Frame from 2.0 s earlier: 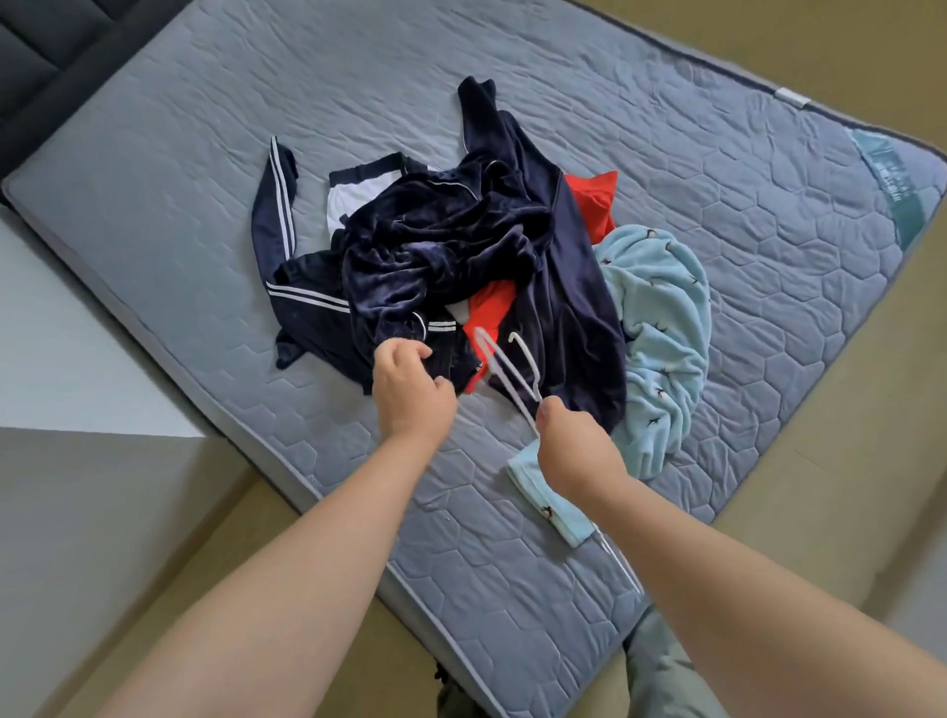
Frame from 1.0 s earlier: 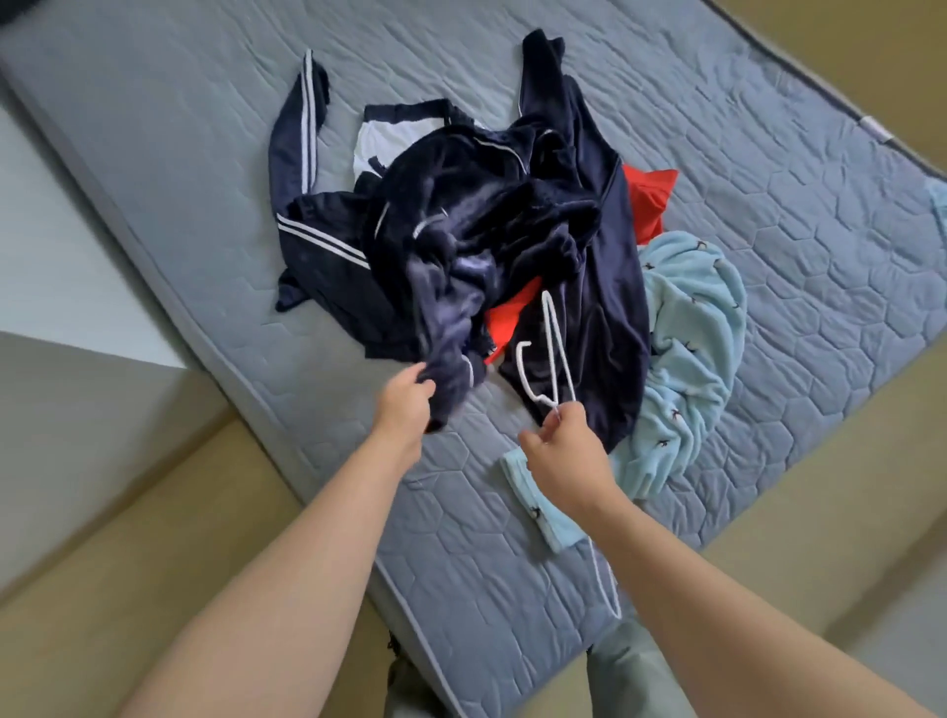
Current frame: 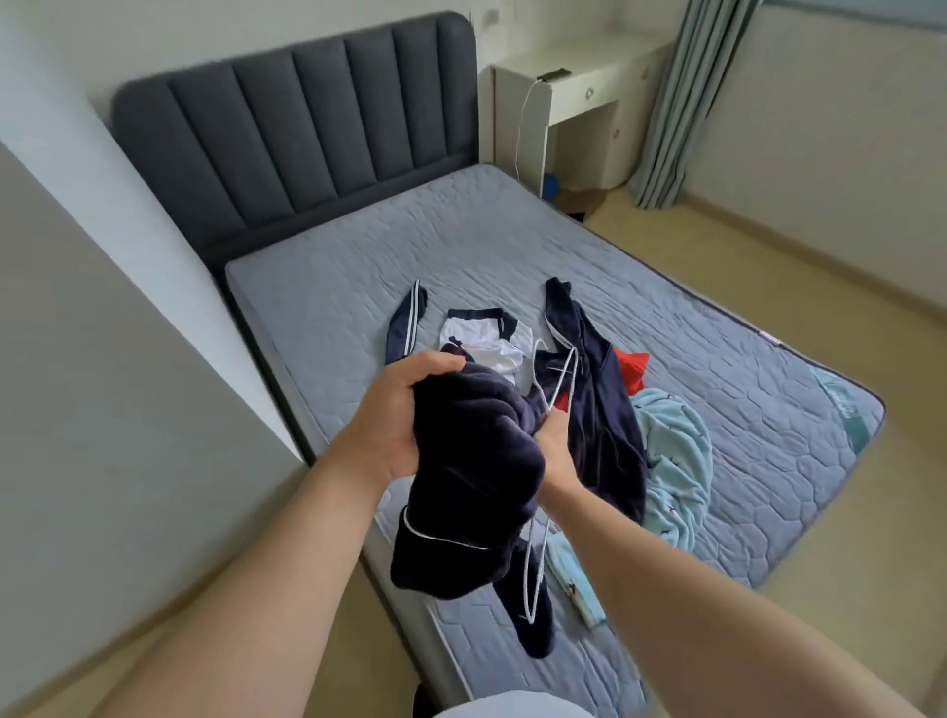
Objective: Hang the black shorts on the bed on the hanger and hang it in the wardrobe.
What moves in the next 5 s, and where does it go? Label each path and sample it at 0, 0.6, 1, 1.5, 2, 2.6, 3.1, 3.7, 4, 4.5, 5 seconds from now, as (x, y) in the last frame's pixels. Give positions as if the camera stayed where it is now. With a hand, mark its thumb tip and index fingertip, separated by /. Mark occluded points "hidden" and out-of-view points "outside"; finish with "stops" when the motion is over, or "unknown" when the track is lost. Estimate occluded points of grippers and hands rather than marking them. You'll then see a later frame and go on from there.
black velvet shorts with white piping: (466, 481) (460, 447) (513, 457) (635, 543) (653, 548) (646, 536) (600, 448) (502, 518) (500, 542) (511, 492) (506, 459)
white wire hanger: (545, 466) (561, 379) (566, 342) (626, 329) (648, 349) (685, 372) (724, 369) (645, 356) (616, 318) (550, 350) (552, 368)
left hand: (472, 367)/(484, 380) (399, 443)/(411, 445) (448, 357)/(454, 354) (561, 492)/(586, 483) (581, 505)/(582, 498) (532, 453)/(524, 418) (539, 344)/(536, 316) (501, 390)/(535, 391) (466, 408)/(507, 396) (463, 356)/(519, 306) (370, 311)/(430, 310)
right hand: (509, 424)/(527, 426) (535, 347)/(546, 332) (568, 365)/(583, 333) (632, 389)/(648, 367) (615, 391)/(674, 382) (667, 418)/(726, 399) (690, 373)/(728, 404) (694, 321)/(662, 362) (689, 308)/(644, 366) (599, 398)/(594, 423) (619, 380)/(616, 419)

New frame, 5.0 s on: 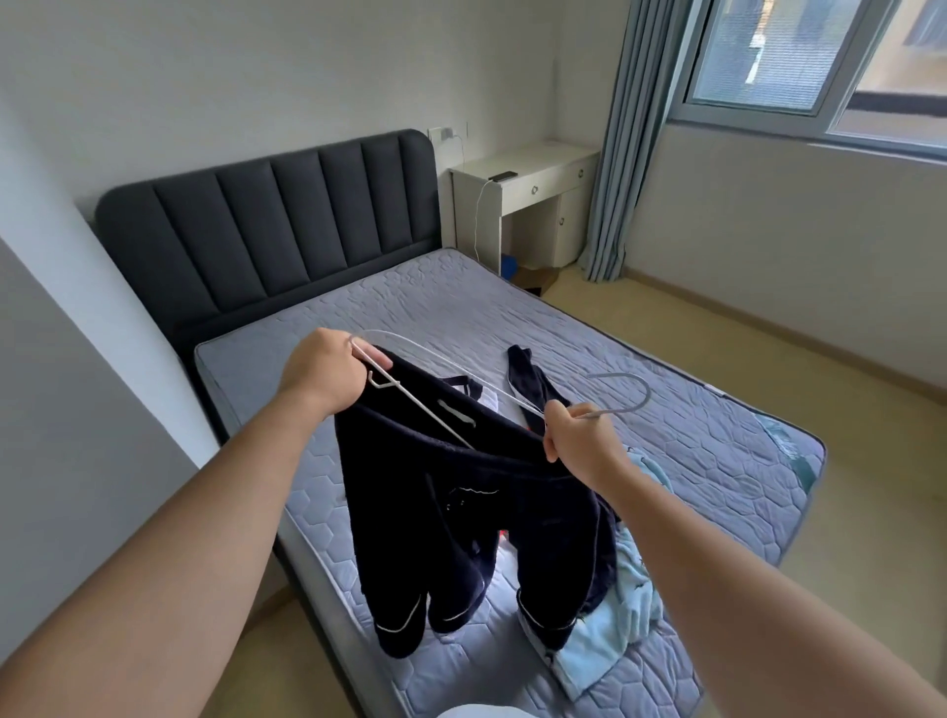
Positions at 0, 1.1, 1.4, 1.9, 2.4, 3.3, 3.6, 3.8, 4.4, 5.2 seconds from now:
black velvet shorts with white piping: (459, 496) (524, 527) (511, 526) (474, 490) (465, 493) (470, 483) (468, 489) (458, 490) outside hidden
white wire hanger: (496, 412) (523, 389) (523, 393) (477, 366) (452, 372) (477, 358) (452, 387) (428, 369) outside hidden
left hand: (333, 368)/(386, 365) (497, 402)/(480, 414) (481, 377)/(494, 361) (422, 345)/(423, 337) (390, 362)/(395, 367) (401, 360)/(391, 362) (364, 388)/(363, 401) (310, 382)/(322, 373) outside unknown
right hand: (554, 418)/(554, 452) (527, 353)/(539, 395) (510, 381)/(539, 380) (602, 403)/(566, 387) (590, 399)/(584, 412) (553, 351)/(557, 366) (532, 375)/(525, 380) (514, 355)/(484, 339) (257, 616)/(193, 656) unknown

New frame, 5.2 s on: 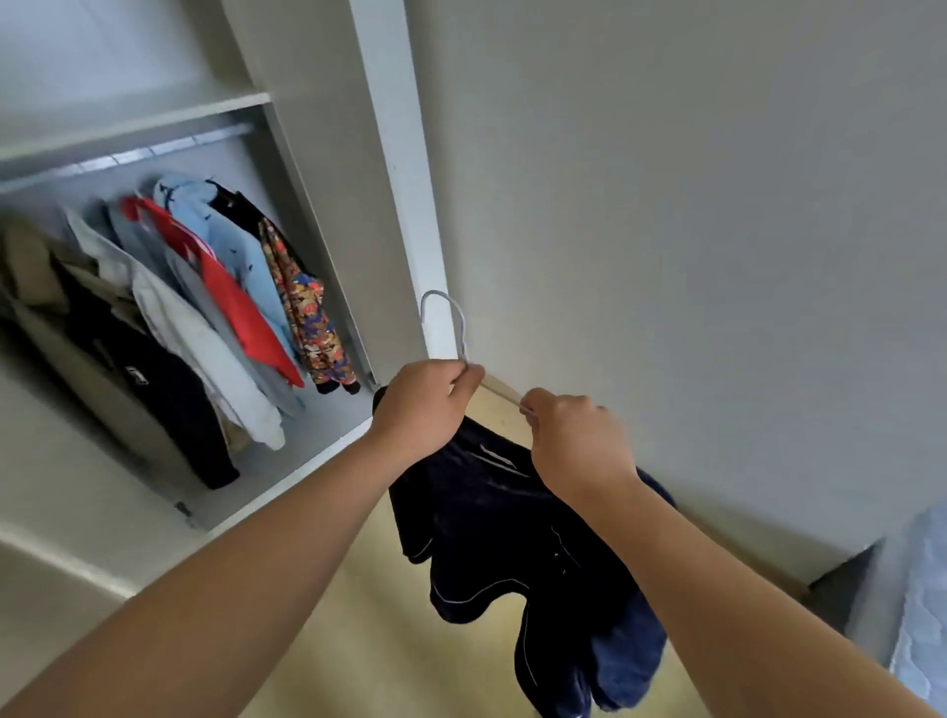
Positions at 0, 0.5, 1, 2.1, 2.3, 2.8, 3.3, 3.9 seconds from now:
black velvet shorts with white piping: (518, 548) (441, 381) (372, 311) (309, 244) (298, 242) (276, 226) (283, 230) (269, 213)
white wire hanger: (479, 392) (383, 266) (316, 224) (272, 172) (262, 167) (239, 151) (246, 164) (238, 159)
left hand: (478, 366)/(460, 402) (374, 250)/(382, 270) (305, 218)/(306, 238) (261, 233)/(257, 237) (264, 220)/(257, 223) (250, 203)/(249, 210) (245, 194)/(246, 199) (259, 194)/(264, 194)
right hand: (550, 420)/(528, 410) (414, 291)/(417, 295) (346, 243)/(346, 250) (289, 190)/(293, 195) (276, 185)/(282, 187) (260, 172)/(261, 167) (270, 185)/(265, 180) (287, 182)/(287, 193)

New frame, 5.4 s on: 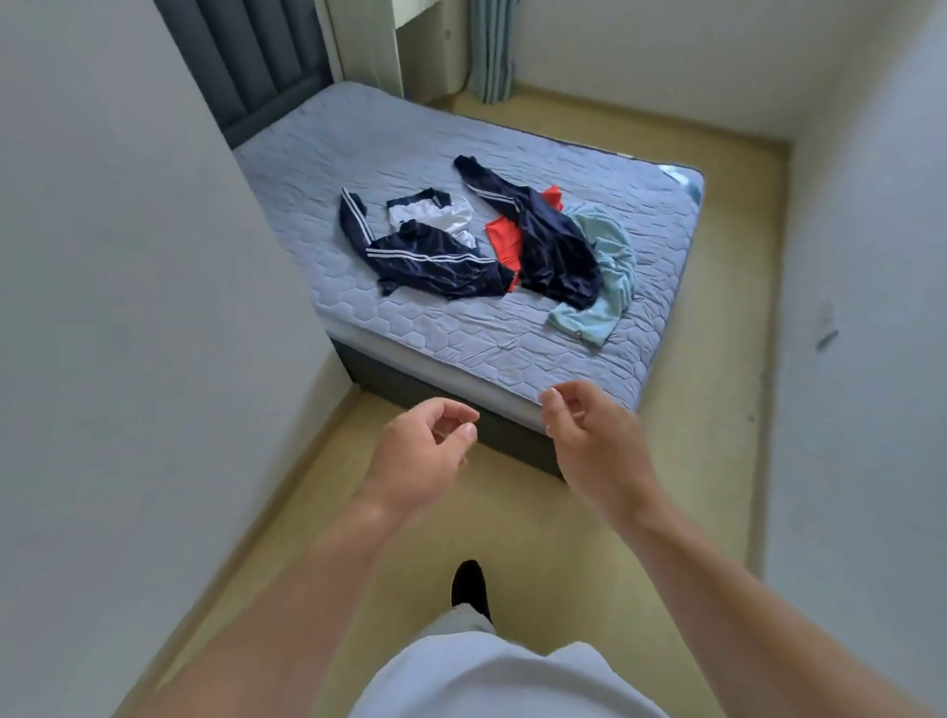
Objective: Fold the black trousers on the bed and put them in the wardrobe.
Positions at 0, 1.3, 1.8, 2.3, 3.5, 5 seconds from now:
black trousers with double white stripes: (422, 259) (422, 259) (426, 259) (421, 233) (502, 165) (627, 85)
left hand: (468, 426)/(477, 422) (452, 230)/(457, 229) (433, 263)/(439, 260) (418, 223)/(424, 220) (539, 71)/(537, 50) outside
right hand: (547, 390)/(541, 405) (486, 260)/(486, 265) (480, 274)/(494, 275) (463, 253)/(463, 251) (559, 132)/(577, 125) outside

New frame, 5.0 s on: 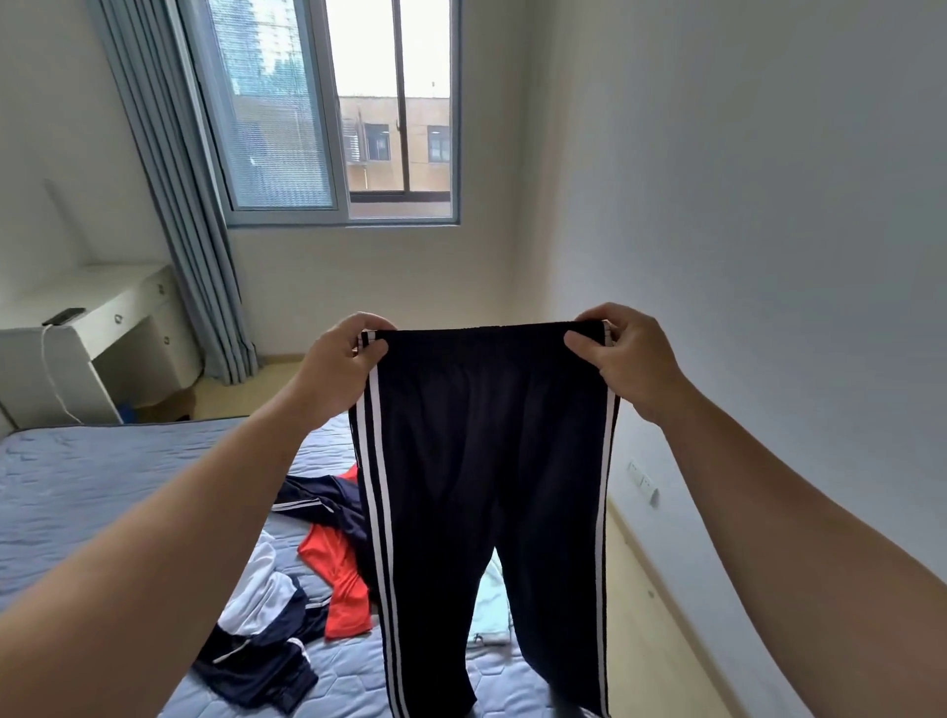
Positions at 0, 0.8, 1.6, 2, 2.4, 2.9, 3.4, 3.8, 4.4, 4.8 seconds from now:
black trousers with double white stripes: (488, 496) (508, 480) (529, 439) (556, 438) (544, 460) (515, 478) (481, 475) (478, 475) (477, 441) (515, 408)
left hand: (380, 342)/(395, 331) (424, 309)/(420, 298) (506, 251)/(526, 208) (564, 262)/(557, 216) (561, 326)/(576, 279) (533, 320)/(505, 307) (522, 333)/(488, 306) (490, 333)/(471, 309) (464, 351)/(482, 340) (484, 329)/(480, 323)
right hand: (563, 335)/(570, 327) (606, 311)/(618, 302) (653, 194)/(659, 181) (605, 228)/(600, 213) (642, 210)/(582, 212) (533, 324)/(546, 315) (535, 351)/(540, 305) (523, 358)/(547, 362) (524, 353)/(519, 343) (518, 323)/(520, 309)

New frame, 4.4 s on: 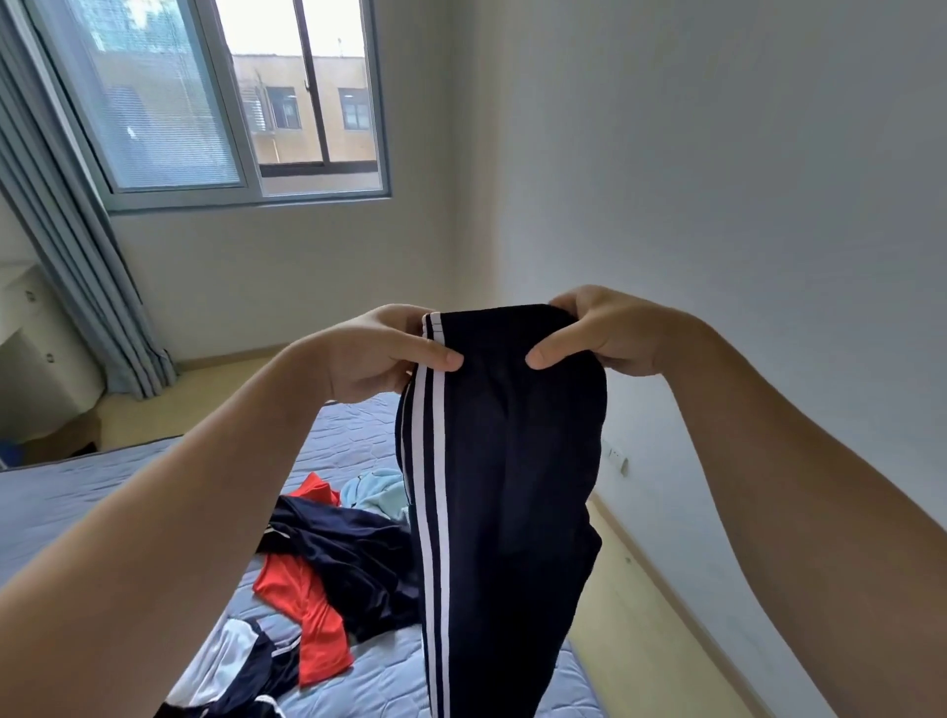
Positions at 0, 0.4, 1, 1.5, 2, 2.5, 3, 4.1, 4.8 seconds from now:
black trousers with double white stripes: (500, 511) (499, 429) (500, 300) (512, 411) (582, 592) (642, 691) outside (543, 645) (536, 677)
left hand: (454, 374)/(471, 353) (453, 325)/(447, 317) (458, 242)/(448, 231) (484, 404)/(479, 389) (537, 630)/(538, 610) outside outside (511, 594)/(503, 589) (493, 603)/(494, 598)
right hand: (533, 369)/(521, 354) (493, 315)/(492, 297) (492, 237)/(490, 225) (532, 391)/(526, 381) (602, 606)/(591, 596) outside outside (539, 587)/(531, 580) (522, 610)/(514, 596)

